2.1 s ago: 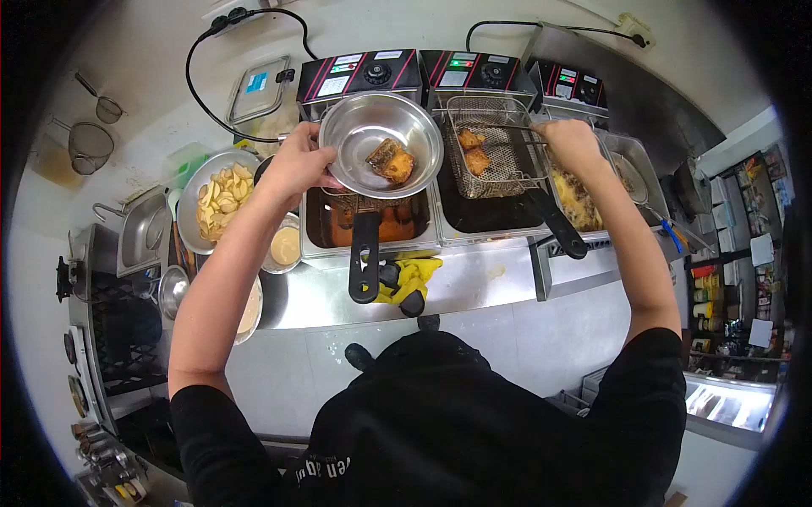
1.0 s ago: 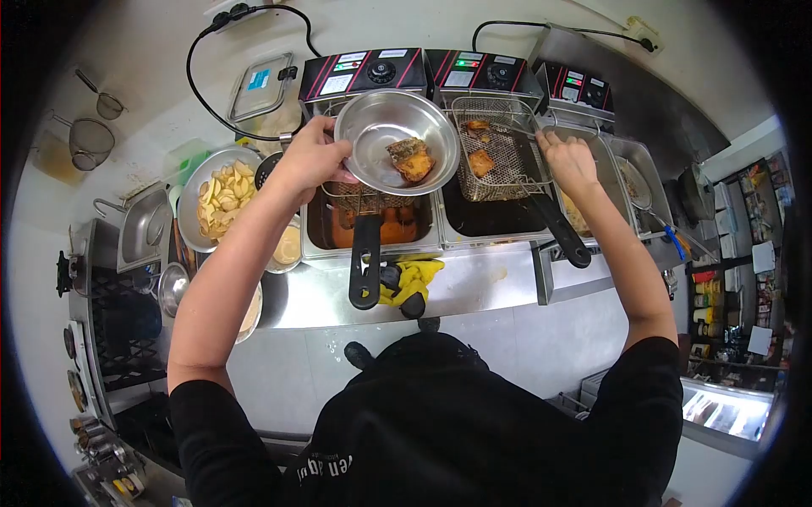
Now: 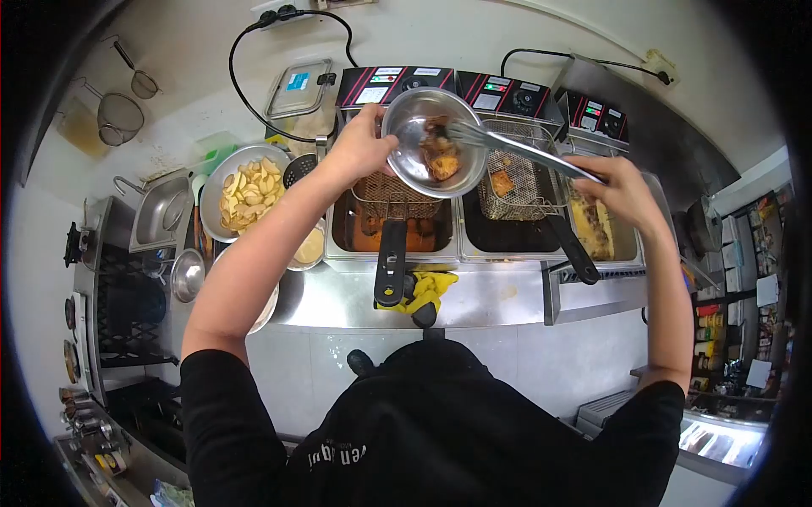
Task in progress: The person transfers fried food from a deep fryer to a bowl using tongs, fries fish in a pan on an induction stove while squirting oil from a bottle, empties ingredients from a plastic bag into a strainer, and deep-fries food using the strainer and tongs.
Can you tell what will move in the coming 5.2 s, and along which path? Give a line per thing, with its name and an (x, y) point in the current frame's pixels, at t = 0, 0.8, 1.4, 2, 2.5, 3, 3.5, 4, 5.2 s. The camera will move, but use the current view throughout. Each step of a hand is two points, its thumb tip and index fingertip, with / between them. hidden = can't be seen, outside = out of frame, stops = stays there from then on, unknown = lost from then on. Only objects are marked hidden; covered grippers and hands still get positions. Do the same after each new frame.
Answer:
steel bowl: (434, 142) (435, 155) (439, 151) (484, 162) (650, 357) outside outside hidden hidden
metal tongs: (527, 153) (570, 183) (551, 175) (565, 178) (664, 505) hidden outside (176, 502) (54, 310)
large fried piece: (440, 161) (447, 175) (453, 170) (491, 190) (633, 379) outside hidden hidden hidden
dark fried piece: (438, 129) (427, 145) (431, 141) (476, 160) (644, 379) hidden hidden hidden hidden
small golden fried piece: (502, 183) (497, 183) (487, 169) (480, 146) (639, 315) hidden hidden hidden hidden
left hand: (394, 140)/(388, 119) (392, 155)/(389, 134) (399, 153)/(393, 134) (438, 145)/(438, 129) (653, 321)/(664, 307) outside unknown
right hand: (581, 182)/(572, 155) (590, 185)/(592, 190) (572, 183)/(575, 187) (635, 231)/(622, 196) outside unknown

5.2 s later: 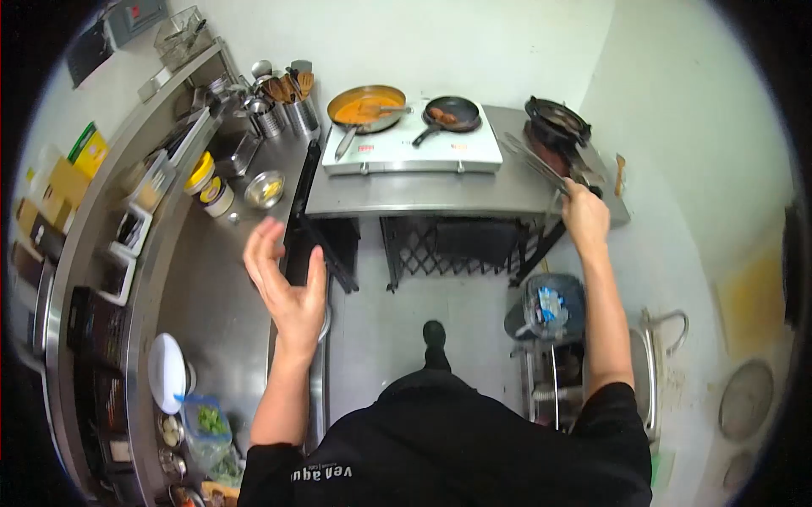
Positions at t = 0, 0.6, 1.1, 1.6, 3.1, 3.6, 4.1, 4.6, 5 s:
metal tongs: (539, 165) (467, 97) (472, 97) (469, 97) (462, 100) (455, 101) (473, 102) (455, 47) (430, 32)
browned sausage piece: (436, 114) (436, 114) (431, 116) (454, 101) (437, 100) stops
oil squeeze bottle: (66, 181) (66, 181) (66, 181) (66, 181) (66, 181) (66, 181) (66, 181) (66, 181) (57, 166)
left hand: (316, 252)/(281, 224) (417, 145)/(407, 135) (421, 140)/(414, 140) (421, 141)/(413, 138) (457, 168)/(464, 169) (446, 172)/(457, 177) (394, 134)/(385, 134) (124, 143)/(96, 154) (78, 156)/(51, 182)
right hand: (570, 196)/(569, 184) (488, 104)/(488, 100) (491, 98)/(491, 97) (492, 99)/(493, 98) (481, 105)/(486, 104) (477, 104)/(478, 105) (493, 106)/(497, 108) (471, 71)/(475, 72) (425, 47)/(434, 44)

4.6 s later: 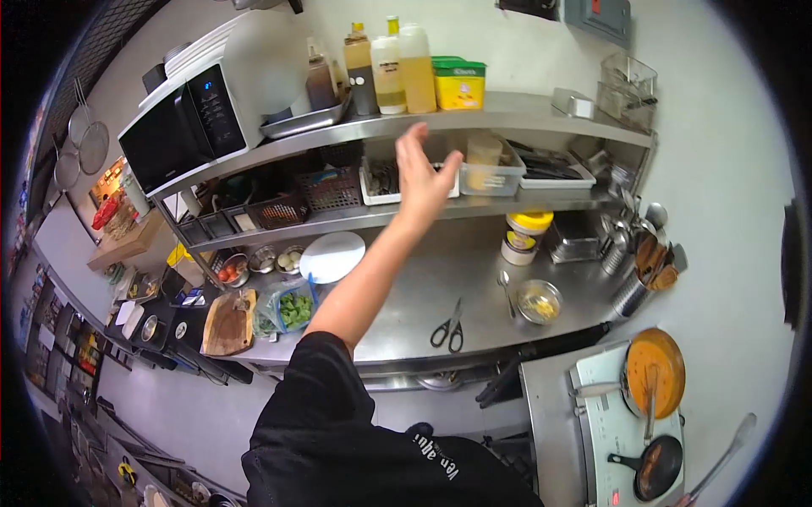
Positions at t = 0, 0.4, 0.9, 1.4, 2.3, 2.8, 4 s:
metal tongs: (719, 463) (718, 457) hidden (733, 433) (717, 448) (701, 457) (714, 475)
oil squeeze bottle: (417, 71) (415, 61) (493, 112) (637, 486) (638, 495) outside (639, 500)
left hand: (458, 155)/(423, 127) (442, 80)/(396, 68) (505, 121)/(497, 101) (605, 492)/(640, 462) (607, 506)/(633, 476) outside outside/(634, 502)
right hand: (685, 499)/(689, 498) (695, 467)/(705, 467) outside (688, 482)/(690, 483) (676, 498)/(679, 494) (672, 488)/(674, 488) (682, 499)/(684, 500)

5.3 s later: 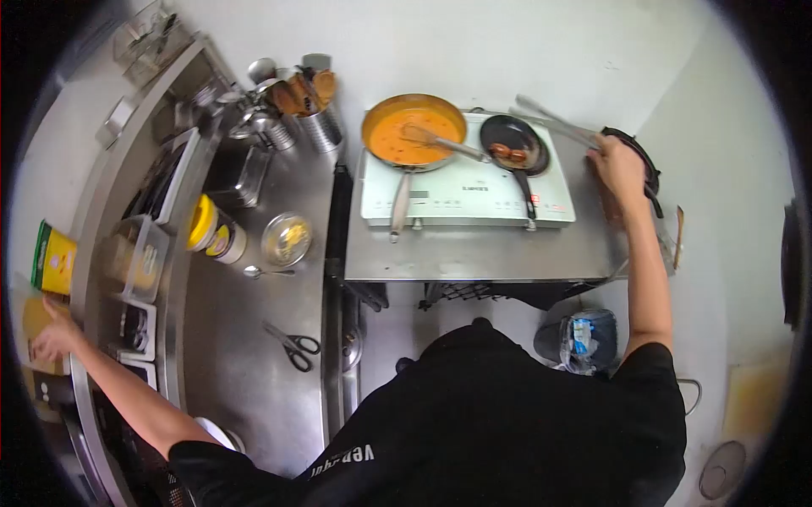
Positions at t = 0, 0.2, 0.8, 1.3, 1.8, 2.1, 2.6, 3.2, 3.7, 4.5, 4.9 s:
metal tongs: (562, 125) (544, 155) (539, 134) (562, 134) (557, 148) (553, 149) (554, 148) (567, 153) (550, 107) outside outside
small black frying pan: (511, 142) (511, 142) (507, 144) (511, 147) (512, 146) (513, 147) (513, 146) (513, 146) (526, 150) hidden hidden
browned sausage piece: (518, 155) (520, 155) (511, 139) (520, 157) (520, 163) (522, 160) (527, 152) (525, 164) hidden hidden hidden
left hand: (47, 294)/(39, 338) (168, 259)/(130, 277) (538, 211)/(523, 198) (517, 212)/(510, 195) (513, 217)/(507, 197) (511, 216)/(507, 198) (509, 214)/(505, 197) (509, 215)/(504, 197) (518, 232)/(507, 210) outside outside
right hand: (593, 151)/(595, 138) (575, 164)/(573, 158) (564, 141)/(567, 137) (582, 139)/(580, 132) (582, 152)/(582, 147) (577, 154)/(579, 150) (581, 153)/(579, 152) (594, 159)/(595, 154) (562, 132)/(557, 133) outside outside

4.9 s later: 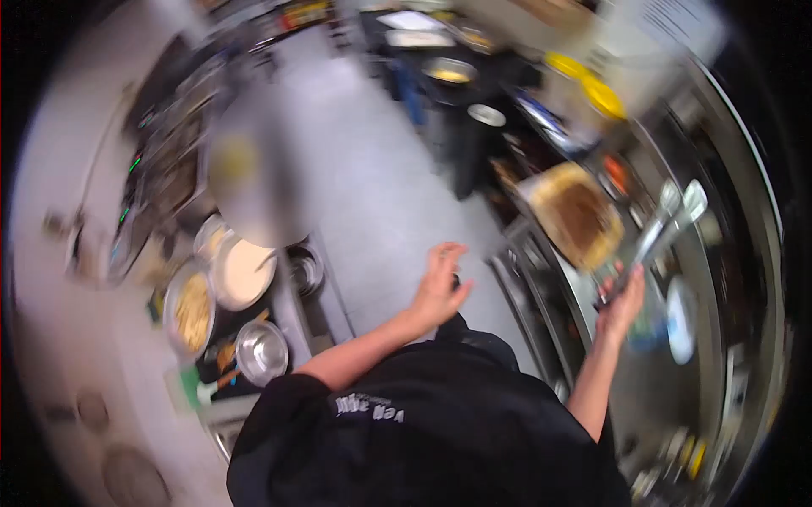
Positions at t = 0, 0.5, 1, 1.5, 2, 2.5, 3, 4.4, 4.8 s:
metal tongs: (650, 243) (400, 58) (401, 54) (344, 33) (259, 54) (226, 53) (224, 69) (407, 306) (506, 482)
long-handled mesh strainer: hidden hidden (200, 80) (200, 80) (200, 80) (200, 80) (197, 77) (354, 412) (390, 505)
left hand: (470, 283)/(465, 249) (378, 139)/(352, 118) (338, 73)/(320, 61) (336, 43)/(330, 47) (274, 48)/(277, 52) (236, 52)/(235, 56) (239, 59)/(240, 65) (385, 255)/(389, 268) (483, 451)/(486, 452)
right hand: (642, 267)/(628, 264) (411, 68)/(407, 81) (402, 63)/(403, 72) (345, 41)/(348, 43) (278, 57)/(276, 54) (214, 24)/(213, 23) (217, 38)/(222, 33) (317, 281)/(316, 281) (393, 462)/(392, 463)

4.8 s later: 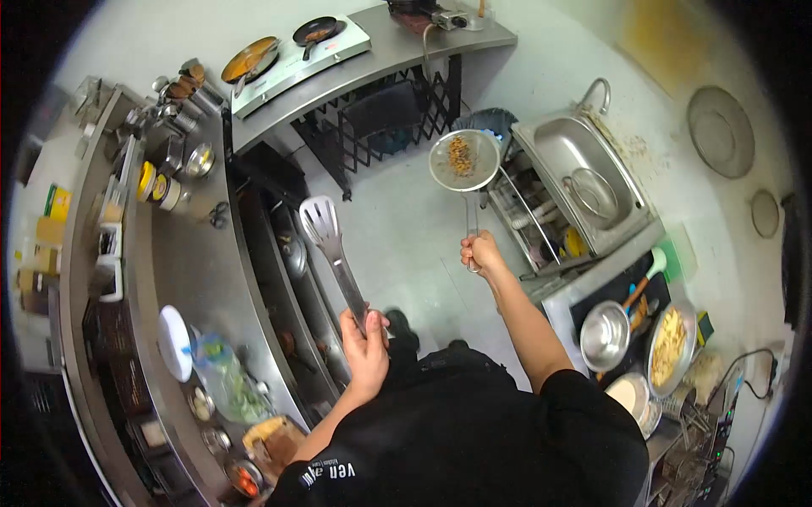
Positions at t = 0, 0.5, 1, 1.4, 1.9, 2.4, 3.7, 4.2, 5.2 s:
metal tongs: (340, 266) (372, 113) (393, 90) (387, 87) (380, 87) (381, 88) (426, 58) (560, 288) outside
long-handled mesh strainer: (463, 160) (497, 129) (505, 134) (502, 128) (506, 130) (503, 133) (562, 111) (609, 404) outside
left hand: (373, 315)/(369, 306) (369, 136)/(368, 138) (383, 100)/(383, 102) (370, 97)/(372, 98) (362, 95)/(364, 97) (361, 97)/(363, 99) (409, 79)/(417, 80) (516, 289)/(523, 301) outside
right hand: (469, 239)/(469, 236) (471, 156)/(480, 154) (473, 153)/(487, 146) (467, 144)/(481, 137) (467, 145)/(482, 141) (467, 154)/(480, 151) (446, 164)/(447, 162) (446, 388)/(454, 380) outside

